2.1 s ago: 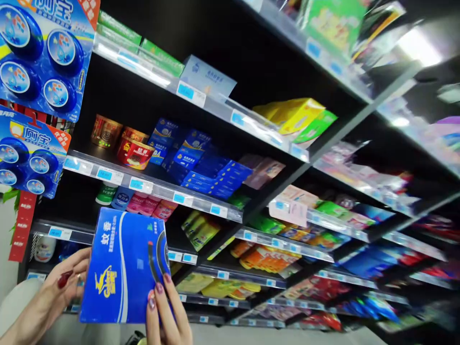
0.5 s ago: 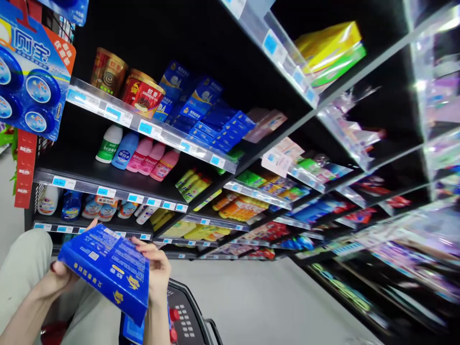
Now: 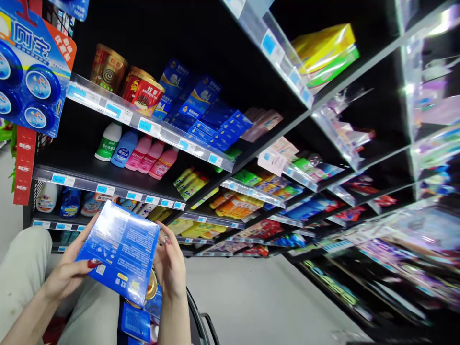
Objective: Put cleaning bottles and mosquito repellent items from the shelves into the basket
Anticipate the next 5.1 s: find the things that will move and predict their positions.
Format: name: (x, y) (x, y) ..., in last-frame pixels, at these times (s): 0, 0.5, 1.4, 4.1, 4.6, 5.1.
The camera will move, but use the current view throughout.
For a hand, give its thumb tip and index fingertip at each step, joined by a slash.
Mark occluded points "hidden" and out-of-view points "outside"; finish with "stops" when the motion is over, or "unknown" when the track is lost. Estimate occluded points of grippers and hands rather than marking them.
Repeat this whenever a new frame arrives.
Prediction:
blue mosquito coil box: hidden hidden hidden (217, 123) (211, 109) (131, 232)
left hand: (97, 257)/(94, 217) (71, 235)/(94, 218) (100, 245)/(106, 230) unknown
right hand: (164, 235)/(156, 221) (135, 269)/(133, 262) (133, 280)/(138, 262) (204, 107)/(206, 110) (221, 93)/(218, 100) (160, 255)/(158, 240)

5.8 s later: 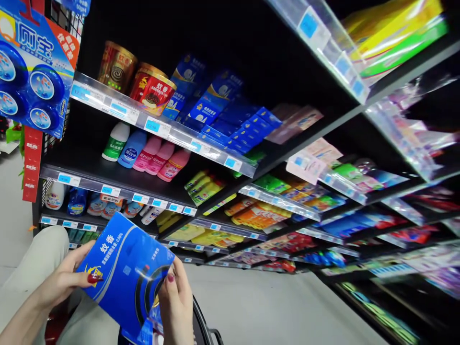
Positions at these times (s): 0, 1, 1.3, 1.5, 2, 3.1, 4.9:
blue mosquito coil box: (128, 273) (118, 250) (117, 251) (116, 251) (119, 251) (124, 260) hidden
left hand: (97, 274)/(109, 242) (95, 240)/(96, 228) (95, 240)/(96, 229) (95, 240)/(96, 229) (94, 243)/(96, 229) (99, 262)/(103, 239) unknown
right hand: (164, 268)/(159, 250) (135, 271)/(145, 253) (135, 271)/(141, 253) (135, 272)/(141, 254) (135, 274)/(143, 254) (132, 281)/(136, 264) (197, 123)/(209, 113)

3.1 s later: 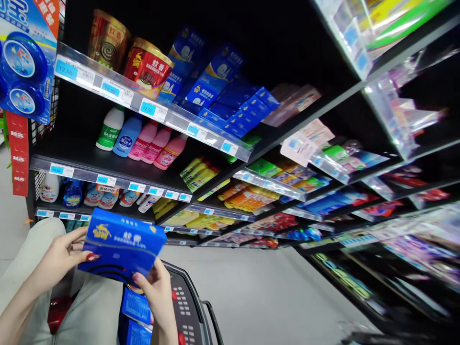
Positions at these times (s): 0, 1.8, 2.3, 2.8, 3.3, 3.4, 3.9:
blue mosquito coil box: hidden (214, 110) (214, 89) (135, 209) (122, 229) (123, 230) (113, 293)
right hand: (131, 266)/(134, 251) (193, 105)/(206, 94) (229, 82)/(230, 78) (165, 226)/(158, 222) (136, 261)/(139, 254) (136, 263)/(140, 253) (143, 264)/(148, 268)

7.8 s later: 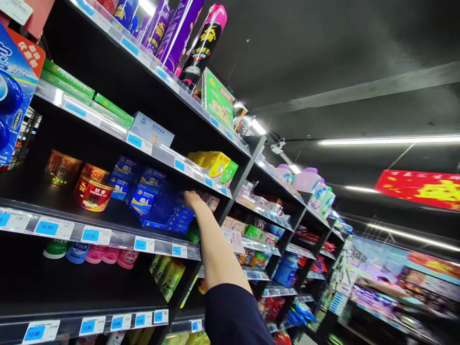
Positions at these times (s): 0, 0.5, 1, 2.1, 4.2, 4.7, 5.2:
blue mosquito coil box: hidden (187, 194) outside outside outside stops
blue mosquito coil box: hidden hidden hidden hidden (181, 208) (177, 196) (207, 325)

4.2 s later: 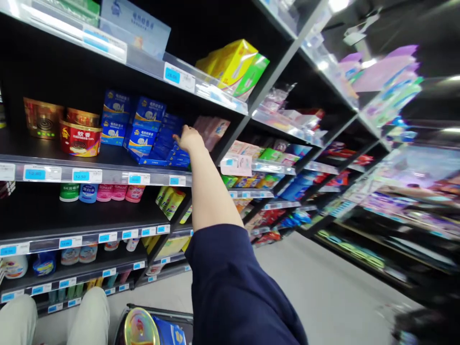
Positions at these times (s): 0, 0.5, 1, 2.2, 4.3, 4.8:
blue mosquito coil box: (181, 140) (177, 128) (196, 227) (87, 264) (173, 340) (173, 340)
blue mosquito coil box: hidden hidden (180, 149) (180, 149) (186, 145) (183, 134)
right hand: (174, 136)/(182, 130) (189, 132)/(188, 130) (197, 258)/(195, 253) (66, 341)/(60, 327) (171, 145)/(178, 134) (184, 132)/(185, 129)

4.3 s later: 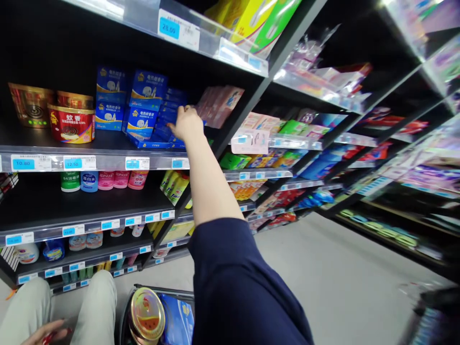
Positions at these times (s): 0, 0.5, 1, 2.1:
blue mosquito coil box: (188, 123) (184, 109) (188, 210) (89, 255)
right hand: (172, 124)/(180, 111) (186, 107)/(187, 104) (231, 228)/(218, 216) (90, 321)/(93, 298)

